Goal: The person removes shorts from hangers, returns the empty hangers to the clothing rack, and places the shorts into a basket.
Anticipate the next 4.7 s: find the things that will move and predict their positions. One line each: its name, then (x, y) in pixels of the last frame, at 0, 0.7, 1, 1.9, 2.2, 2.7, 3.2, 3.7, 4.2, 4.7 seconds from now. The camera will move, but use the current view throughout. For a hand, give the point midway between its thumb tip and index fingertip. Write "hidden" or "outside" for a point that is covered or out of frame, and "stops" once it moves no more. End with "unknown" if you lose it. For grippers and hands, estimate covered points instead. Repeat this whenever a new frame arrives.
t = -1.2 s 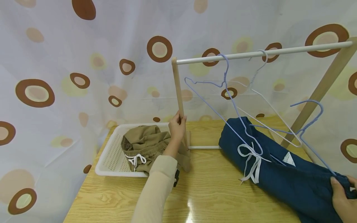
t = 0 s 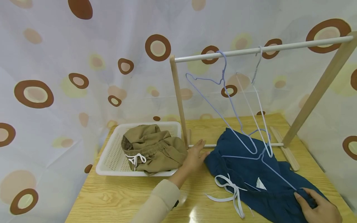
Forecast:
dark blue shorts with white drawstring: (259, 183) (259, 185) (258, 186) (247, 189) (243, 189) (241, 189) (240, 188) (244, 186) (244, 185) (246, 187)
darker blue wire hanger: (258, 168) (254, 175) (252, 177) (238, 183) (233, 182) (230, 180) (229, 175) (226, 170) (221, 167) (216, 167)
left hand: (210, 144) (215, 160) (214, 164) (201, 176) (196, 178) (197, 178) (201, 175) (197, 170) (192, 169) (187, 170)
right hand: (301, 190) (296, 193) (294, 193) (277, 191) (271, 190) (270, 186) (272, 178) (282, 168) (295, 166) (301, 170)

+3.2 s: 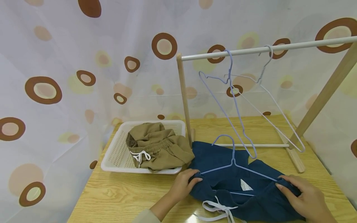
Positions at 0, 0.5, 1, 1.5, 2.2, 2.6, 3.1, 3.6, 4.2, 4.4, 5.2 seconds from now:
dark blue shorts with white drawstring: (244, 188) (248, 186) (248, 185) (250, 187) (247, 188) (249, 189) (246, 193) (238, 192) (235, 190) (234, 190) (233, 193)
darker blue wire hanger: (233, 175) (230, 170) (226, 167) (221, 166) (219, 166) (219, 166) (218, 168) (216, 159) (221, 159) (222, 159) (229, 167)
left hand: (205, 174) (201, 169) (196, 167) (191, 168) (200, 169) (198, 167) (193, 166) (188, 164) (196, 165) (197, 165) (198, 168)
right hand: (277, 179) (288, 169) (302, 167) (307, 171) (301, 167) (307, 169) (305, 177) (286, 174) (261, 162) (257, 163) (296, 154)

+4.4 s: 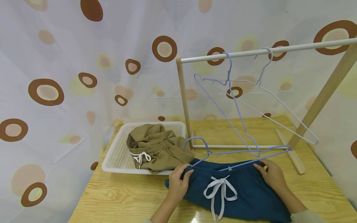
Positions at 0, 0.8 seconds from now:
darker blue wire hanger: (221, 160) (228, 168)
right hand: (257, 164) (295, 154)

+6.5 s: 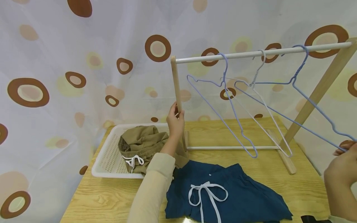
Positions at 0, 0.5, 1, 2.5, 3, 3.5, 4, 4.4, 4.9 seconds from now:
dark blue shorts with white drawstring: (223, 193) (223, 193) (223, 193) (216, 192) (216, 192) (214, 190) (214, 191) (215, 190) (217, 189)
left hand: (185, 105) (185, 106) (185, 106) (185, 106) (181, 112) (173, 119) (149, 126) (127, 135) (107, 151)

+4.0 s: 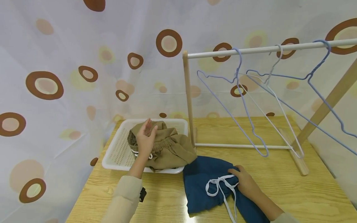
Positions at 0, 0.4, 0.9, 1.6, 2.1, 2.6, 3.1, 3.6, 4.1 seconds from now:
dark blue shorts with white drawstring: (222, 189) (223, 189) (226, 187) (210, 167) (180, 135) (158, 145) (159, 145) (155, 144) (154, 145)
left hand: (158, 122) (136, 130) (117, 145) (111, 156) stops
right hand: (237, 173) (238, 174) (241, 170) (219, 156) (193, 131) (167, 138) (164, 152) (157, 150) (154, 154)

